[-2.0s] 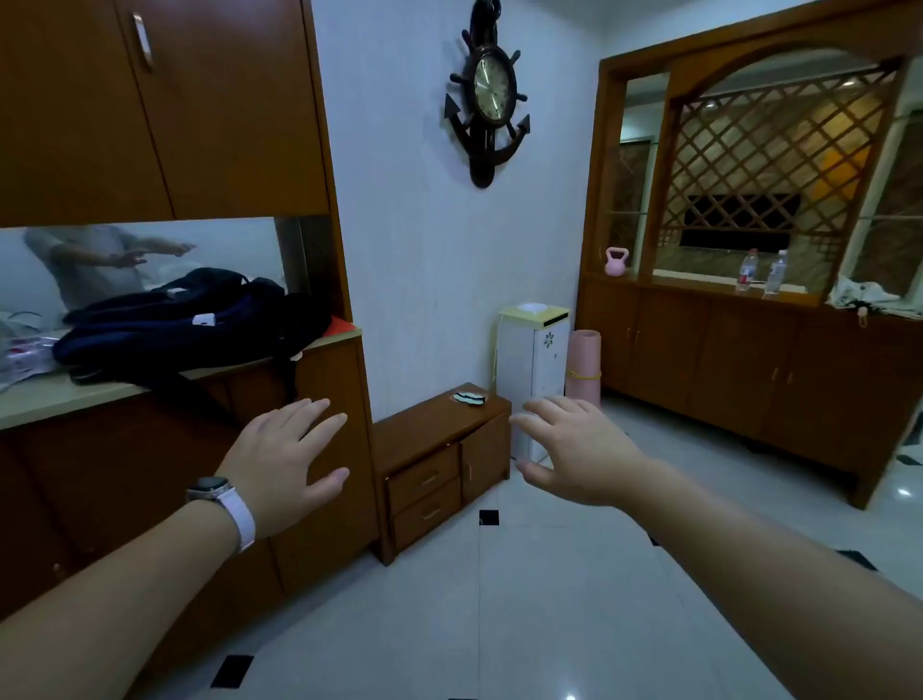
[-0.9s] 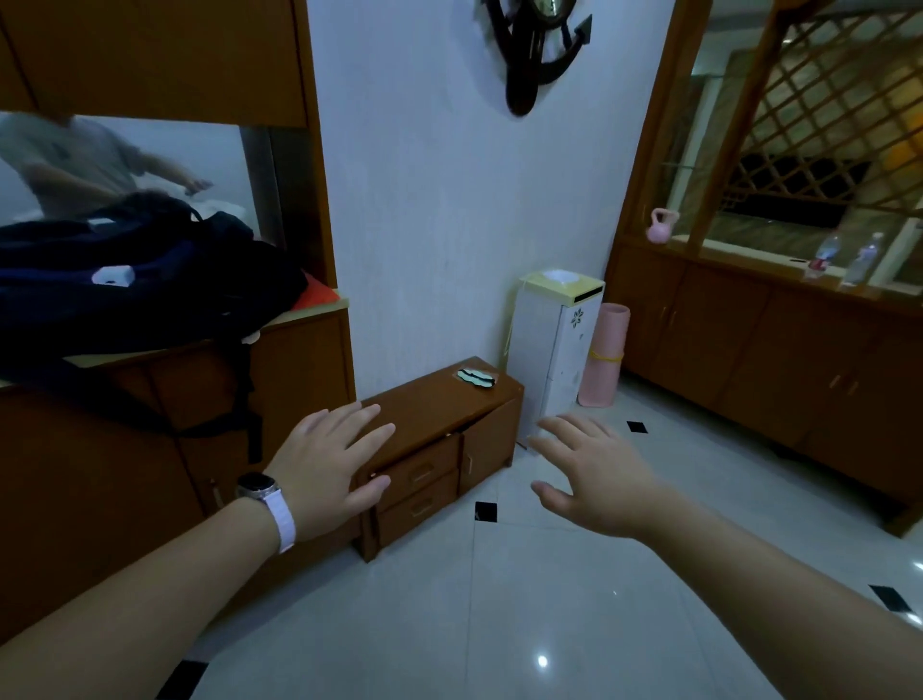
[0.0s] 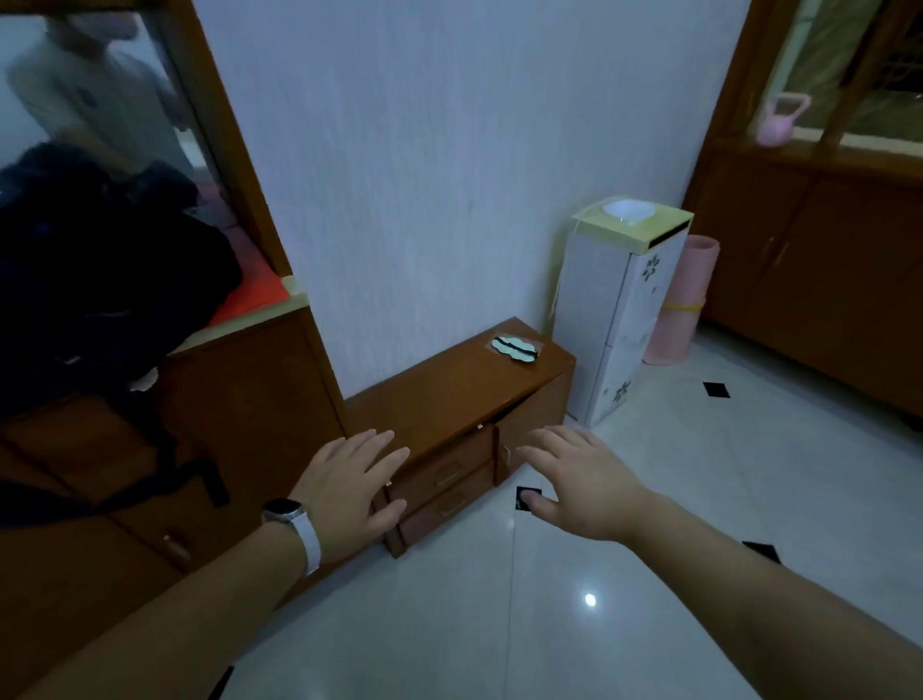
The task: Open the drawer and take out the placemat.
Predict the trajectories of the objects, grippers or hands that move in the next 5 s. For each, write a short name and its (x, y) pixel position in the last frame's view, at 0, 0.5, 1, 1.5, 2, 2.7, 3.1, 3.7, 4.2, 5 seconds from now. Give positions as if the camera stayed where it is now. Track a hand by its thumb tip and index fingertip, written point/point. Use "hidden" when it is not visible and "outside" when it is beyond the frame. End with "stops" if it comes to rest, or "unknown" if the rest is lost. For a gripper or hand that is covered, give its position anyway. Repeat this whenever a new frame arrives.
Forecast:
lower wooden drawer with brass handle: (448, 504) (448, 504) (448, 504) (448, 504) (446, 505) (452, 507) (459, 514) (477, 539) (480, 545) (480, 556)
left hand: (400, 505)/(396, 462) (440, 459)/(431, 441) (441, 455)/(440, 433) (440, 460)/(436, 428) (433, 468)/(432, 433) (433, 468)/(432, 433) (432, 468)/(434, 435) (432, 468)/(433, 435) (433, 469)/(434, 435) (447, 502)/(450, 482)
right hand: (523, 496)/(521, 458) (499, 458)/(497, 442) (470, 488)/(470, 474) (457, 514)/(458, 504) (452, 517)/(450, 507) (447, 525)/(446, 511) (456, 539)/(455, 525) (486, 574)/(483, 565) (490, 584)/(489, 576) (491, 528)/(491, 519)

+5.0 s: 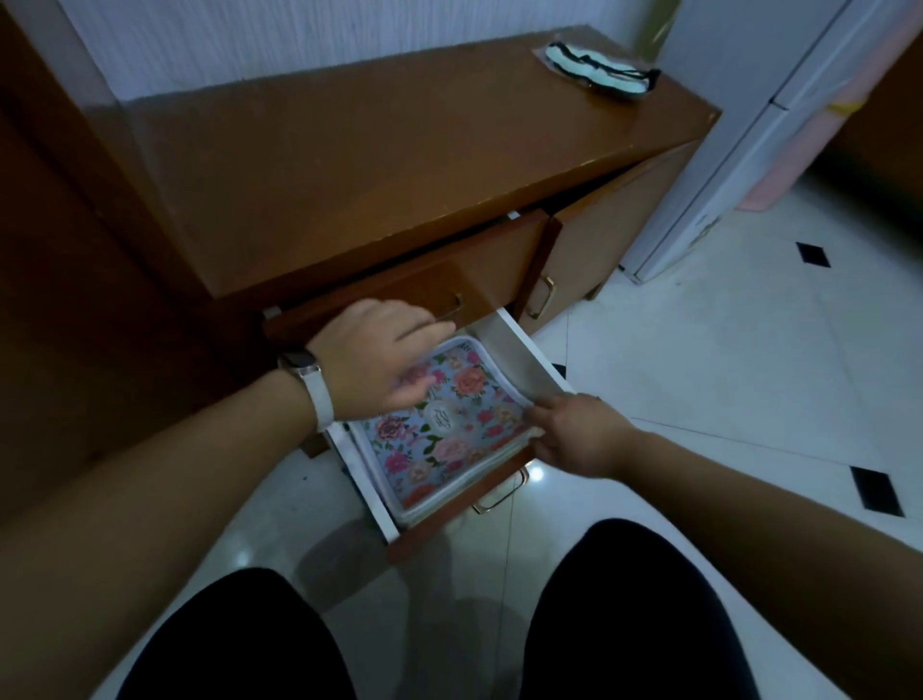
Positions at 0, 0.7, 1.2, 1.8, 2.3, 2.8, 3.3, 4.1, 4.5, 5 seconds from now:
blue placemat with pink roses: (440, 419) (443, 409) (445, 414) (442, 409) (442, 407) (443, 412) (442, 411) (443, 411) (440, 410) (477, 398)
stack of placemats with green leaf pattern: (440, 430) (440, 430) (451, 423) (455, 422) (454, 419) (452, 424) (451, 425) (457, 424) (453, 424) (495, 416)
left hand: (433, 375)/(444, 325) (499, 432)/(487, 404) (512, 443)/(497, 431) (516, 429)/(515, 412) (518, 416)/(516, 413) (506, 441)/(500, 423) (494, 438)/(489, 432) (493, 433)/(486, 434) (513, 449)/(491, 432) (480, 460)/(478, 445)
right hand: (527, 440)/(520, 419) (552, 408)/(521, 388) (551, 415)/(523, 396) (542, 399)/(537, 397) (537, 400)/(529, 393) (535, 403)/(531, 401) (546, 416)/(506, 386) (542, 412)/(502, 386) (534, 402)/(534, 399) (557, 381)/(552, 376)

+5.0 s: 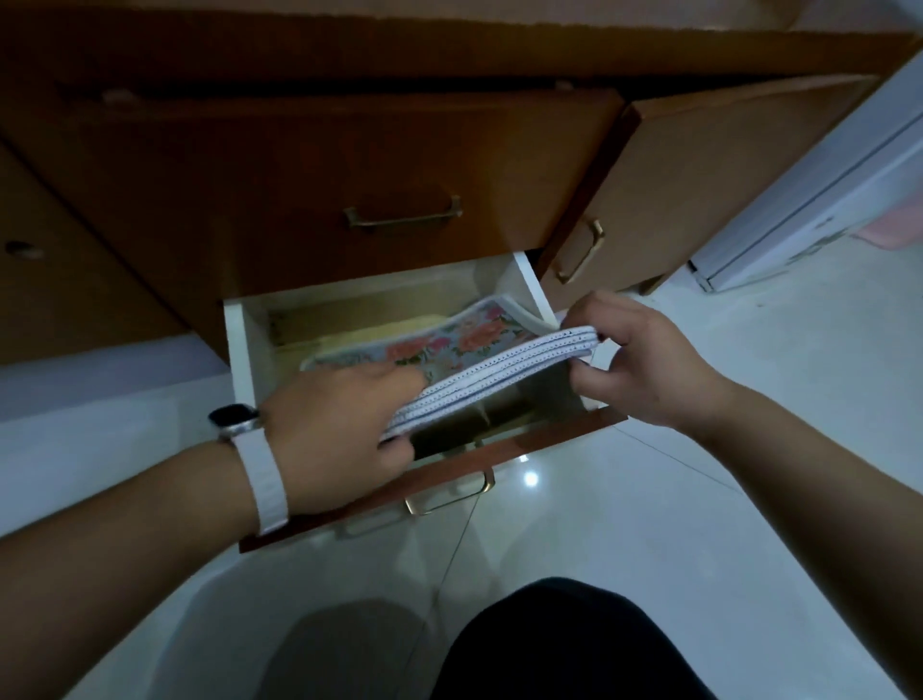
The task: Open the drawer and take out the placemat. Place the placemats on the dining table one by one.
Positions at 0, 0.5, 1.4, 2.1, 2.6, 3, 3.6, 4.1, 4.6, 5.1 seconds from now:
blue placemat with pink roses: (440, 354) (479, 444) (445, 479) (478, 382) hidden hidden hidden hidden hidden hidden
stack of placemats with green leaf pattern: (454, 384) (473, 455) (418, 466) (450, 411) (641, 355) outside hidden hidden hidden hidden
left hand: (407, 440)/(410, 417) (463, 566)/(460, 515) (339, 552)/(308, 546) (280, 437)/(235, 390) unknown
right hand: (563, 358)/(558, 349) (647, 491)/(637, 462) (569, 485)/(580, 467) (700, 431)/(734, 407) unknown

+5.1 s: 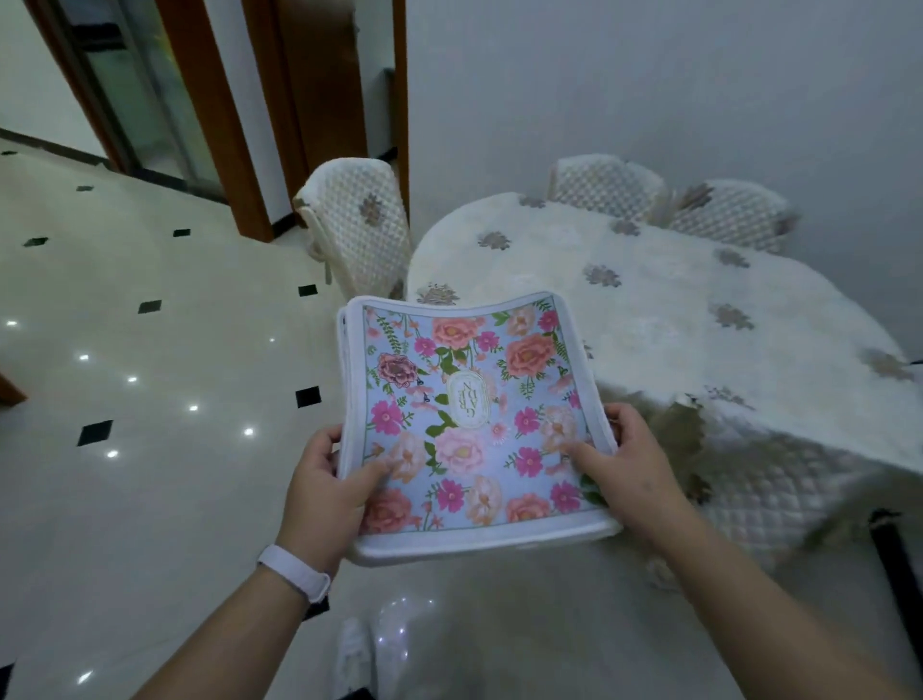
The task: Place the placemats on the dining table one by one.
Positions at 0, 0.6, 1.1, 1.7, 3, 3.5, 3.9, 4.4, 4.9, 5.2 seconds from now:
blue placemat with pink roses: (466, 413) (426, 307) (446, 263) (462, 265) (449, 266) (470, 265) (527, 277) (660, 360) (797, 481) outside
stack of placemats with green leaf pattern: (463, 424) (453, 352) (453, 311) (457, 314) (456, 320) (459, 288) stops
left hand: (392, 462)/(370, 437) (365, 314)/(358, 300) (401, 266)/(397, 256) (425, 263)/(420, 258) (413, 261)/(414, 257) (443, 254)/(442, 248) (496, 260)/(495, 255) (622, 320)/(623, 312) (751, 409)/(755, 399) (871, 480)/(878, 470)
right hand: (564, 443)/(583, 419) (487, 344)/(506, 332) (491, 291)/(503, 285) (490, 286)/(501, 288) (482, 286)/(484, 285) (498, 291)/(502, 288) (554, 316)/(561, 309) (683, 433)/(695, 425) (802, 592)/(823, 587) outside

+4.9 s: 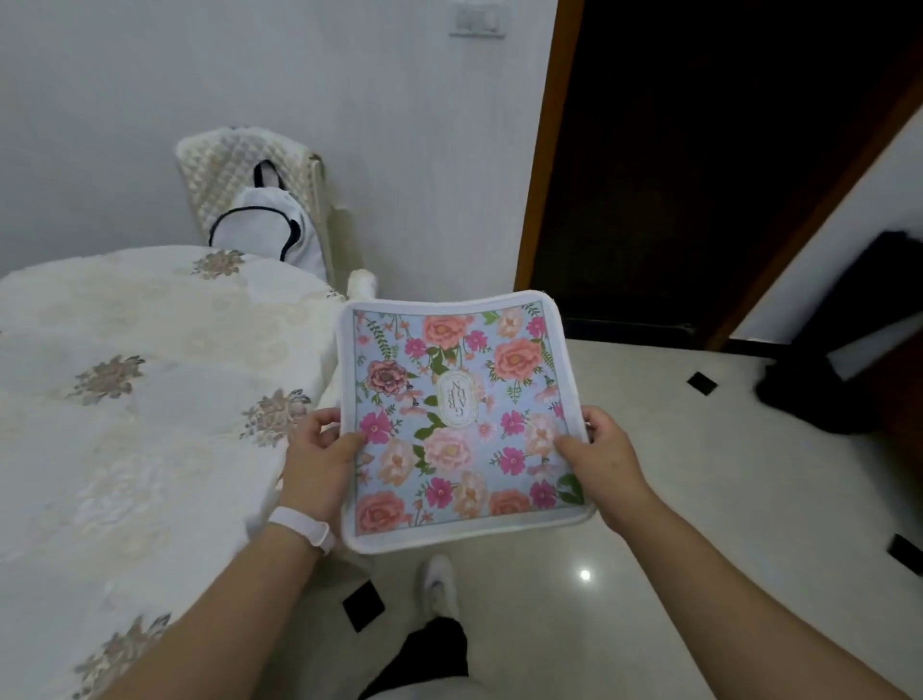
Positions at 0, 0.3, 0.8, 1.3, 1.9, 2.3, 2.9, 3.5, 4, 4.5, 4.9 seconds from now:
blue placemat with pink roses: (457, 411) (490, 330) (566, 246) (562, 197) (460, 178) (381, 149) (281, 168) (214, 198) (167, 232) (168, 267) (175, 278)
left hand: (362, 430)/(351, 423) (416, 343)/(409, 336) (505, 251)/(499, 245) (517, 209)/(512, 203) (427, 202)/(421, 197) (350, 174)/(343, 171) (269, 188)/(262, 194) (220, 213)/(215, 230) (189, 250)/(183, 266) (218, 276)/(213, 283) (230, 282)/(231, 287)
right hand: (557, 436)/(557, 422) (573, 355)/(572, 341) (630, 271)/(632, 262) (610, 203)/(609, 195) (503, 170)/(498, 163) (424, 140)/(419, 136) (306, 149)/(299, 147) (223, 176)/(217, 178) (160, 201)/(154, 206) (134, 246)/(131, 247) (133, 259)/(129, 262)

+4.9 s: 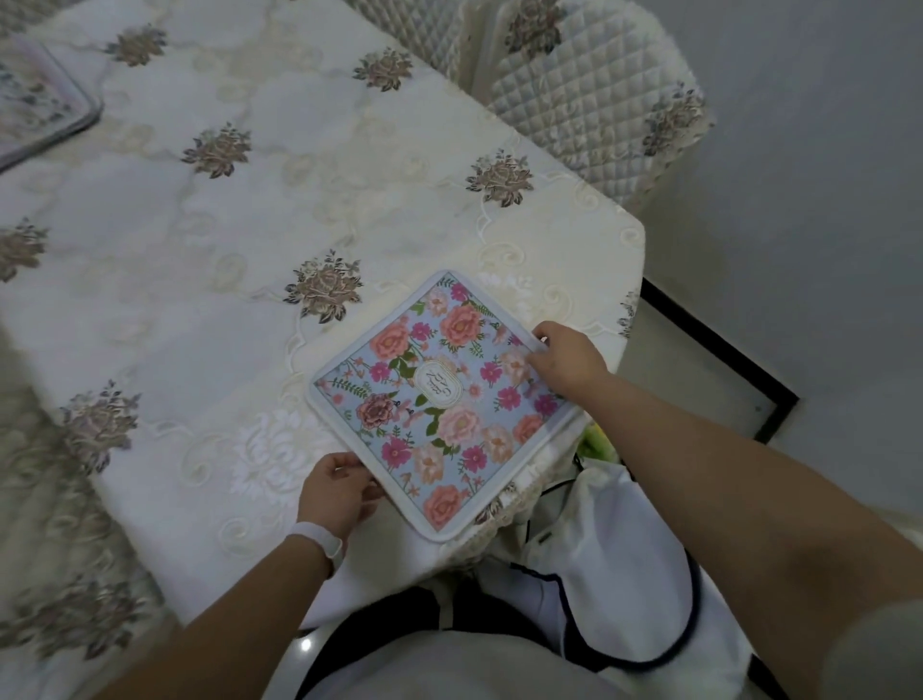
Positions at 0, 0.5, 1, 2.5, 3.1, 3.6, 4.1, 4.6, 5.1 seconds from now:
left hand: (373, 469)/(365, 466) (343, 450)/(346, 440) (411, 406)/(404, 370) (413, 457)/(386, 398) (474, 456)/(440, 395) (376, 415)/(357, 372) (311, 473)/(306, 432) (164, 665)/(154, 604) outside
right hand: (533, 352)/(532, 345) (534, 359)/(542, 342) (414, 394)/(411, 354) (516, 401)/(533, 360) (446, 406)/(440, 371) (517, 389)/(541, 357) (458, 440)/(468, 413) (298, 577)/(287, 511) outside

